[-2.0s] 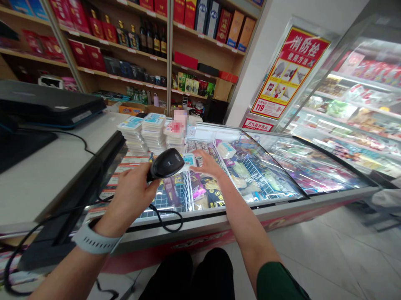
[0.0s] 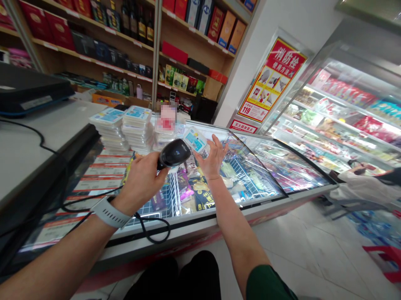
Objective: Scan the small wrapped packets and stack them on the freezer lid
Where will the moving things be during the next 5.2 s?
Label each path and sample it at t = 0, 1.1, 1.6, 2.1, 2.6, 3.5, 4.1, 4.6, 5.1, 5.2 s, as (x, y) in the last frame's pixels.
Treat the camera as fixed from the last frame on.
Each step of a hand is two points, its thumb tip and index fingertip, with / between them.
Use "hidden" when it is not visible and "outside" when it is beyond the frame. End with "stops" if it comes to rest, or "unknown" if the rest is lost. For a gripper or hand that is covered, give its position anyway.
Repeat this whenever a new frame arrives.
black handheld barcode scanner: (174, 153) (126, 130) (122, 128) (136, 134) (171, 157) (169, 155) (148, 142) (132, 135) (114, 128) (110, 126)
wrapped packet with blue label: (196, 142) (217, 148) (217, 148) (217, 148) hidden hidden hidden hidden hidden hidden
wrapped packet with purple label: hidden (163, 166) (167, 165) (183, 154) (197, 141) (195, 141) (223, 148) (217, 147) stops
left hand: (166, 166)/(163, 165) (132, 148)/(123, 143) (127, 147)/(119, 141) (139, 153)/(132, 147) (163, 169)/(160, 166) (161, 168)/(157, 166) (148, 159)/(140, 157) unknown
right hand: (193, 150)/(204, 142) (177, 160)/(179, 151) (171, 174)/(174, 158) (187, 164)/(192, 149) (195, 150)/(205, 141) (192, 150)/(203, 141) (221, 148)/(230, 146) (180, 163)/(180, 154) (173, 177)/(175, 161) (175, 176)/(176, 160)

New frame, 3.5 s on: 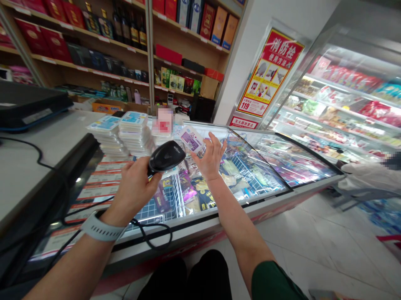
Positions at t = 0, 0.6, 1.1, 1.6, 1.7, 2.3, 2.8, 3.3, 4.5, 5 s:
black handheld barcode scanner: (167, 157) (145, 146) (129, 141) (110, 135) (106, 133) (165, 156) (166, 156) (167, 157) (152, 149) (115, 136)
wrapped packet with purple label: (192, 142) (222, 146) (216, 146) (216, 146) (216, 146) hidden hidden hidden hidden hidden
wrapped packet with blue label: (164, 170) (164, 170) (164, 170) (167, 170) (168, 169) (198, 139) (195, 139) (194, 140) (223, 140) (218, 144)
left hand: (160, 171)/(156, 169) (146, 163)/(138, 161) unknown
right hand: (191, 150)/(201, 141) (220, 146)/(230, 143) (180, 164)/(180, 156) (175, 178)/(175, 163) (176, 177)/(176, 162) (197, 147)/(209, 137) (193, 148)/(205, 138) (193, 148)/(204, 138) (221, 144)/(230, 143) (180, 165)/(181, 155)

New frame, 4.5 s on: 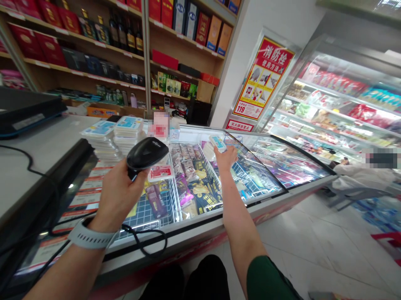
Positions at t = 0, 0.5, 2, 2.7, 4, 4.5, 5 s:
black handheld barcode scanner: (147, 154) (109, 141) (160, 160) (160, 160) (101, 143) (101, 143) (120, 145)
wrapped packet with red label: (160, 172) (160, 172) (187, 143) (188, 144) (217, 144) stops
wrapped packet with red label: (159, 131) (159, 131) (159, 131) (159, 131) (159, 131) (160, 133) (173, 134)
left hand: (146, 170)/(140, 168) (118, 157)/(109, 153) (154, 175)/(151, 172) (154, 175)/(150, 173) (116, 156)/(105, 151) (115, 156)/(105, 152) (128, 160)/(120, 158)
right hand: (216, 147)/(225, 146) (176, 169)/(176, 159) (188, 154)/(198, 145) (189, 153)/(199, 143) (155, 140)/(178, 135) (152, 136)/(171, 134) (174, 145)/(183, 133)

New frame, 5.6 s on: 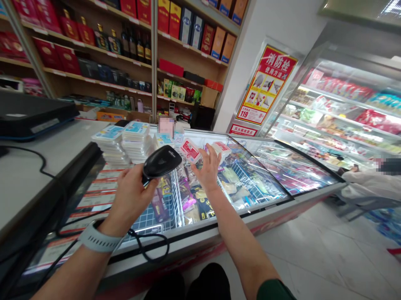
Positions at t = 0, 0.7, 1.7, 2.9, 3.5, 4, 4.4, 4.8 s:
black handheld barcode scanner: (162, 162) (160, 161) (121, 147) (124, 148) (162, 163) stops
wrapped packet with red label: (190, 152) (186, 153) (204, 161) hidden hidden hidden hidden hidden
wrapped packet with blue label: (164, 139) (164, 139) (164, 139) (188, 147) (197, 156) (194, 157) stops
left hand: (156, 177)/(154, 174) (156, 175)/(153, 175) (131, 162)/(120, 158) (130, 161)/(124, 160) (156, 177)/(154, 170) (157, 178)/(155, 175) stops
right hand: (194, 162)/(198, 151) (191, 164)/(194, 152) (202, 167)/(212, 163) (187, 157)/(198, 147) (195, 166)/(204, 155) (192, 167)/(201, 156) stops

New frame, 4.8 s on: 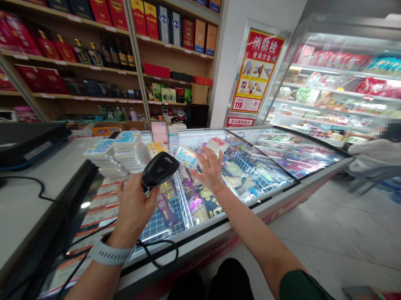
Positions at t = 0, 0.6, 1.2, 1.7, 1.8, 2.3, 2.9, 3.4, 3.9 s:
black handheld barcode scanner: (160, 169) (160, 169) (160, 170) (161, 170) (161, 170) (162, 171) (133, 163) (117, 162) (112, 161)
wrapped packet with blue label: (187, 158) (187, 158) (187, 157) (186, 157) (186, 157) (186, 158) (205, 159) (202, 159) (199, 160)
left hand: (156, 185)/(153, 181) (156, 184)/(153, 182) (156, 185)/(153, 182) (157, 185)/(154, 183) (157, 186)/(154, 183) (157, 186)/(155, 183) (139, 177)/(133, 177) (125, 174)/(119, 174) (121, 173)/(115, 172)
right hand: (189, 168)/(196, 156) (189, 168)/(196, 156) (189, 168)/(196, 156) (190, 168)/(194, 156) (190, 168)/(195, 156) (190, 168)/(195, 156) (204, 162)/(213, 160) (178, 162)/(191, 154) (154, 155)/(170, 148)

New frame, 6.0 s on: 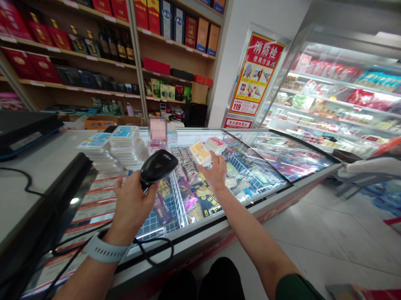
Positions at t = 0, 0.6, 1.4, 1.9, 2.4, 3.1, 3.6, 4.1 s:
black handheld barcode scanner: (158, 167) (130, 158) (113, 156) (128, 157) (161, 167) (164, 169) (164, 169) (149, 163)
wrapped packet with purple label: (157, 148) (157, 148) (157, 148) (184, 143) (191, 153) (190, 155) (189, 156) (206, 150)
left hand: (156, 181)/(151, 180) (137, 173)/(129, 173) (123, 169)/(114, 166) (133, 172)/(128, 171) (156, 183)/(153, 180) (157, 185)/(154, 182) (157, 185)/(154, 180) (149, 178)/(145, 177)
right hand: (199, 163)/(210, 152) (199, 163)/(211, 157) (145, 156)/(167, 147) (188, 146)/(187, 153) (202, 156)/(196, 165) (200, 157)/(193, 165) (199, 159)/(193, 166) (204, 157)/(213, 152)

